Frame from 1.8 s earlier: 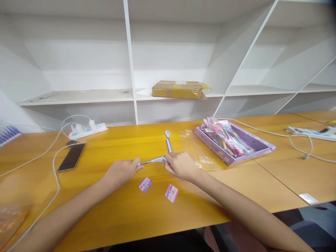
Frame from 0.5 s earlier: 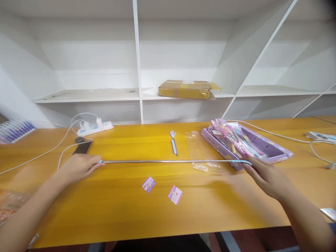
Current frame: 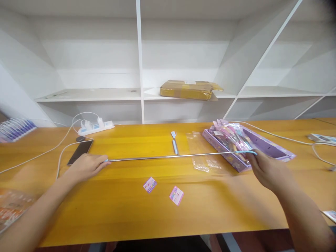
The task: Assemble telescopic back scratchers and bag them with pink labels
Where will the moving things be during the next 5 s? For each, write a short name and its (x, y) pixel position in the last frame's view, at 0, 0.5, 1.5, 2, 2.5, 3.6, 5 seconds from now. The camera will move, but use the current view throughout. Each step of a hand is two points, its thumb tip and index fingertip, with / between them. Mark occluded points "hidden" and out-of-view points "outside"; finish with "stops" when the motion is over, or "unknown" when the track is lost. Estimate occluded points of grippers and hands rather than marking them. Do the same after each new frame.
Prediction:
light blue telescopic back scratcher: (171, 156) (159, 156) (160, 154) (167, 157) (170, 154) (150, 149) (171, 151)
clear plastic bag: (210, 152) (210, 152) (210, 152) (210, 152) (210, 152) hidden (159, 164)
left hand: (107, 161)/(100, 166) (153, 159)/(145, 159) (126, 155)/(119, 157) (107, 158)/(98, 161) (109, 160)/(107, 158) (148, 156)/(149, 154) (156, 165)/(156, 169)
right hand: (249, 155)/(253, 160) (169, 158)/(172, 161) (197, 156)/(200, 160) (243, 160)/(247, 163) (250, 152)/(248, 154) unknown

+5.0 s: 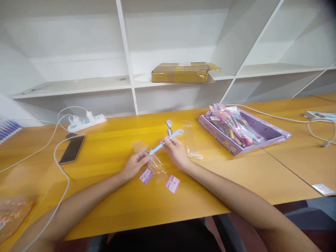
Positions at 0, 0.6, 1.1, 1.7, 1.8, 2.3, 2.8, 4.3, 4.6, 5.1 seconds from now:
light blue telescopic back scratcher: (165, 142) (157, 153) (159, 152) (157, 153) (155, 154) (150, 150) (142, 151) (136, 143) (141, 145) (139, 146)
clear plastic bag: (150, 157) (131, 146) (126, 143) (131, 145) (135, 146) (127, 142) (133, 146) (133, 141) (136, 139) (133, 141)
left hand: (150, 157)/(150, 162) (138, 146)/(141, 148) (137, 145)/(138, 147) (145, 150)/(149, 151) (146, 151)/(149, 152) (134, 143)/(136, 145) (144, 152)/(146, 153) (147, 155)/(149, 155) (151, 163)/(152, 163) (154, 167)/(154, 165)
right hand: (164, 139)/(163, 142) (160, 153)/(157, 152) (159, 152)/(160, 153) (157, 154)/(158, 154) (156, 155)/(158, 152) (160, 153)/(161, 159) (154, 159)/(156, 158) (156, 166)/(153, 166) (154, 168)/(154, 167) (153, 164)/(156, 159)

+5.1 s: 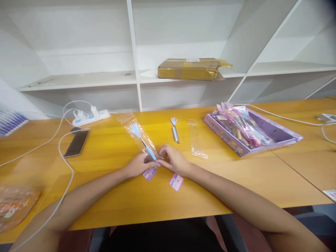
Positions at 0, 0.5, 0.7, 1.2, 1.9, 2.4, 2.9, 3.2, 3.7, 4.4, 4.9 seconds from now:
light blue telescopic back scratcher: (143, 143) (147, 145) (148, 145) (149, 146) (156, 153) (149, 182) (148, 189) (149, 190) (149, 199) (150, 200) (151, 201)
clear plastic bag: (138, 137) (142, 137) (143, 137) (145, 138) (156, 144) (151, 185) (150, 194) (150, 195) (150, 200) stops
pink and purple label card: (150, 173) (150, 173) (150, 173) (150, 173) (150, 173) (153, 171) (155, 169) (156, 168) (157, 166) (156, 153) (157, 150)
left hand: (159, 164)/(158, 162) (158, 165)/(160, 161) (158, 164)/(159, 161) (156, 166)/(157, 163) (156, 172)/(160, 172) (146, 146)/(149, 144) (145, 154)/(147, 148) (143, 144)/(148, 150) (146, 146)/(150, 158) (152, 152)/(157, 157) (156, 157)/(161, 158)
right hand: (157, 161)/(161, 156) (158, 162)/(164, 164) (159, 160)/(163, 165) (160, 162)/(162, 166) (158, 157)/(157, 158) (157, 176)/(152, 177) (156, 174)/(154, 168) (159, 173)/(154, 162) (161, 172)/(157, 164) (162, 154)/(163, 153) (162, 151)/(163, 149)

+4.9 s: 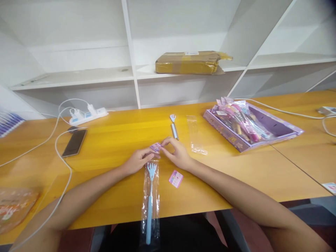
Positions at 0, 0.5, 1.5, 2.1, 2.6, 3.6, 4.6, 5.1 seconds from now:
pink and purple label card: (156, 148) (154, 151) (156, 153) (155, 152) (157, 153) (156, 156) (148, 155) (149, 155)
left hand: (155, 155)/(160, 156) (155, 156)/(159, 156) (153, 154)/(154, 144) (155, 156)/(158, 149) (154, 154)/(154, 141) (155, 158)/(155, 152) (152, 153)/(149, 156) (151, 161)/(150, 161)
right hand: (161, 148)/(162, 147) (160, 151)/(157, 149) (163, 149)/(156, 149) (163, 153)/(155, 146) (164, 153)/(155, 144) (165, 158)/(158, 159) (158, 165)/(158, 168) (150, 197)/(146, 196)

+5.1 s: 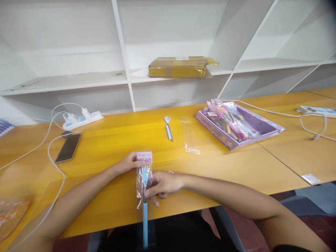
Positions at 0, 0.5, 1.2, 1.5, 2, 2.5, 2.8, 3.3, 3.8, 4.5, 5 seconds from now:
light blue telescopic back scratcher: (145, 202) (182, 170) (224, 134) (238, 122) stops
metal scratcher rod with blue claw: (169, 126) (169, 126) (169, 126) (169, 126) (163, 132) (137, 153) (136, 154) (152, 142) (169, 133) (166, 138) (168, 139)
light blue handle sleeve: (169, 132) (169, 132) (169, 132) (169, 132) (166, 131) (143, 149) (144, 156) (142, 150) (138, 147) (144, 154) (146, 156)
clear plastic bag: (145, 200) (182, 167) (222, 132) (237, 119) stops
left hand: (146, 163)/(146, 163) (144, 154)/(145, 163) (146, 157)/(146, 165) (147, 158)/(146, 166) (148, 158)/(146, 167) (149, 158)/(148, 164) (146, 153)/(148, 163) (139, 147)/(146, 154) (137, 148)/(145, 146) (146, 153)/(149, 158) (148, 154)/(150, 159)

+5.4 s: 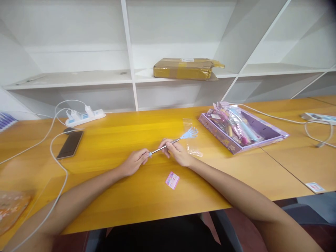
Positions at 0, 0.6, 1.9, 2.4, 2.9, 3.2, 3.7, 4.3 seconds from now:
metal scratcher rod with blue claw: (173, 142) (176, 133) (170, 136) (168, 138) (166, 140) stops
right hand: (166, 143)/(160, 149) (188, 119)/(187, 121) (181, 127)/(180, 129) (176, 130)/(176, 131) (171, 135)/(172, 134) (169, 138)/(171, 135) (167, 139)/(169, 136) (168, 136)/(169, 138)

